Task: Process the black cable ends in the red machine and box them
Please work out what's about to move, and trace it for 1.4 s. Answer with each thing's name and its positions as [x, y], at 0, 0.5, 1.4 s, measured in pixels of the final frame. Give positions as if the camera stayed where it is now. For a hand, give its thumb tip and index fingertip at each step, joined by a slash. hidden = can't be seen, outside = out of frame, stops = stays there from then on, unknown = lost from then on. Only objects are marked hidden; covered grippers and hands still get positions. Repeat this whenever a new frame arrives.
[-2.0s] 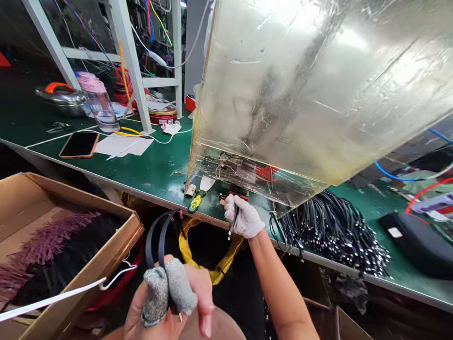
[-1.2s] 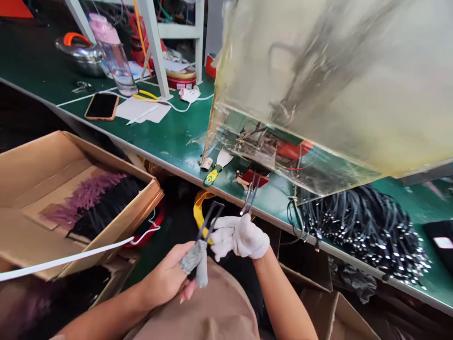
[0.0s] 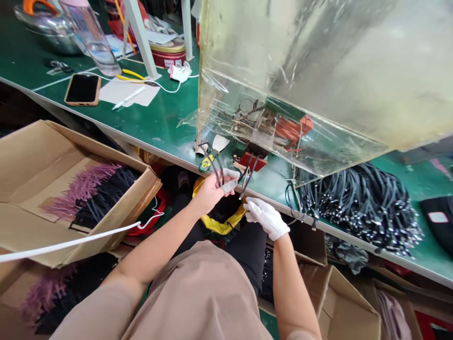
bundle of black cables with pink wire ends: [216, 170] [244, 172] [218, 195]
left hand: [241, 186]/[237, 179] [250, 189]/[248, 196] [231, 218]/[224, 236]

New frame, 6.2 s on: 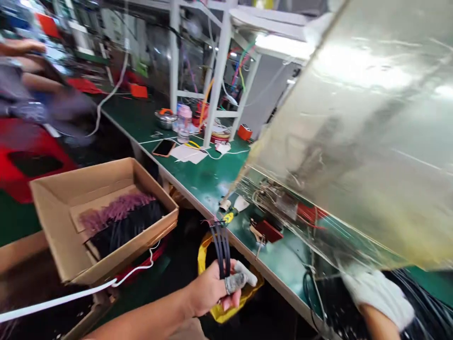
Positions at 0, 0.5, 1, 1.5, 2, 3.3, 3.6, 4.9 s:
bundle of black cables with pink wire ends: [222, 250] [219, 256] [225, 260] [208, 246] [206, 243] [206, 242] [212, 242] [256, 232]
pair of black cables: hidden hidden hidden [252, 290] [262, 250] [264, 250] [262, 247] [264, 251]
left hand: [248, 276]/[256, 287] [240, 281]/[248, 287] [247, 302]/[248, 302] [232, 276]/[234, 278] [229, 271]/[233, 273] [226, 273]/[231, 273] [230, 272]/[234, 272] [280, 253]/[266, 248]

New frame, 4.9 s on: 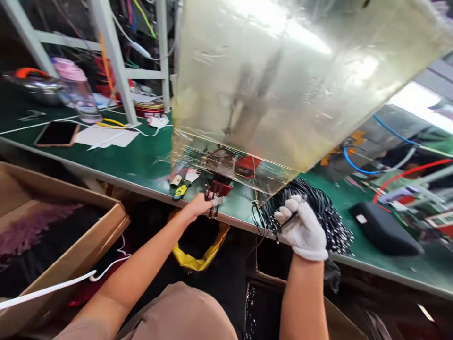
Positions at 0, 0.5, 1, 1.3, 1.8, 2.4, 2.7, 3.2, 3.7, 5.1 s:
bundle of black cables with pink wire ends: [205, 192] [210, 201] [101, 212] [127, 209] [128, 208] [132, 208] [128, 209] [132, 208] [128, 211] [176, 256]
pair of black cables: [214, 203] [193, 205] [156, 207] [161, 205] [164, 204] [167, 203] [164, 204] [167, 203] [165, 205] [192, 251]
pair of black cables: [289, 219] [286, 230] [214, 238] [214, 224] [220, 221] [217, 219] [218, 212] [216, 221] [217, 209] [216, 199]
left hand: [227, 200]/[217, 201] [222, 213]/[218, 231] [157, 227]/[154, 266] [162, 224]/[162, 253] [162, 224]/[161, 254] [166, 224]/[165, 254] [163, 224]/[162, 253] [166, 225]/[164, 255] [161, 228]/[161, 257] [191, 271]/[175, 292]
right hand: [295, 200]/[295, 200] [294, 215]/[295, 209] [209, 236]/[206, 234] [211, 211]/[208, 215] [212, 216]/[209, 216] [211, 218]/[207, 219] [212, 210]/[208, 214] [212, 213]/[209, 215] [213, 188]/[212, 186] [202, 217]/[200, 222]

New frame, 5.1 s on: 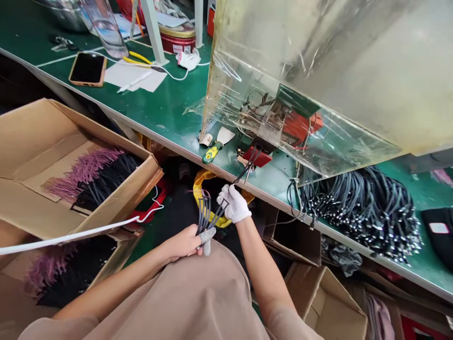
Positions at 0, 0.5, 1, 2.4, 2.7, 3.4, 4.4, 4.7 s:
bundle of black cables with pink wire ends: [204, 215] [208, 210] [178, 184] [204, 161] [209, 158] [213, 154] [236, 148] [222, 145]
pair of black cables: [218, 213] [224, 216] [198, 179] hidden hidden hidden hidden hidden
pair of black cables: [248, 168] [248, 168] [248, 168] hidden [233, 198] [233, 203] [248, 190] [249, 184]
left hand: [217, 232]/[201, 243] [219, 233]/[204, 252] [212, 207]/[217, 204] [227, 180]/[224, 192] [238, 177]/[231, 177] [240, 166]/[236, 175] [256, 167]/[252, 164] [244, 165]/[243, 165]

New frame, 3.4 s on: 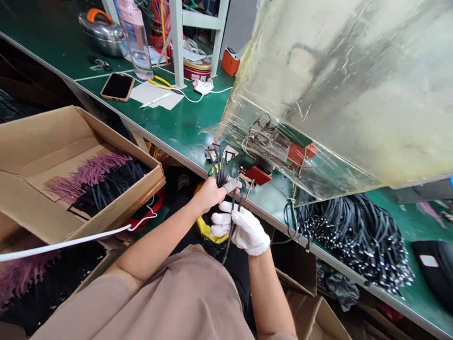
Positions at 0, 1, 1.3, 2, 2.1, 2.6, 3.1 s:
bundle of black cables with pink wire ends: [219, 170] [240, 165] [228, 162] [186, 172] [181, 171] [220, 173] [244, 180]
pair of black cables: [233, 217] [247, 206] [249, 201] [249, 188] [249, 189] [252, 187] [254, 180]
left hand: [243, 183]/[238, 191] [256, 185]/[253, 182] [246, 182]/[245, 182] [218, 194]/[224, 200] [214, 195]/[220, 204] [245, 188]/[235, 194] [254, 198]/[248, 206]
right hand: [234, 215]/[222, 207] [243, 214]/[236, 210] [252, 191]/[244, 188] [254, 171]/[253, 165] [255, 171]/[253, 164] [247, 191]/[237, 192] [260, 184]/[252, 188]

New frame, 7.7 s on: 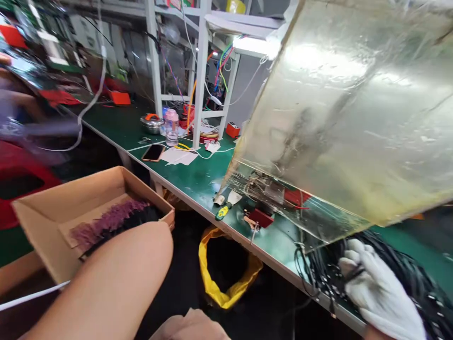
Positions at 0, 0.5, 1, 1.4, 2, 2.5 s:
pair of black cables: hidden hidden [346, 296] [342, 307] [357, 320] [362, 323]
scraper with green and yellow handle: [226, 207] [226, 207] [226, 207] [231, 202] [249, 208] [248, 223]

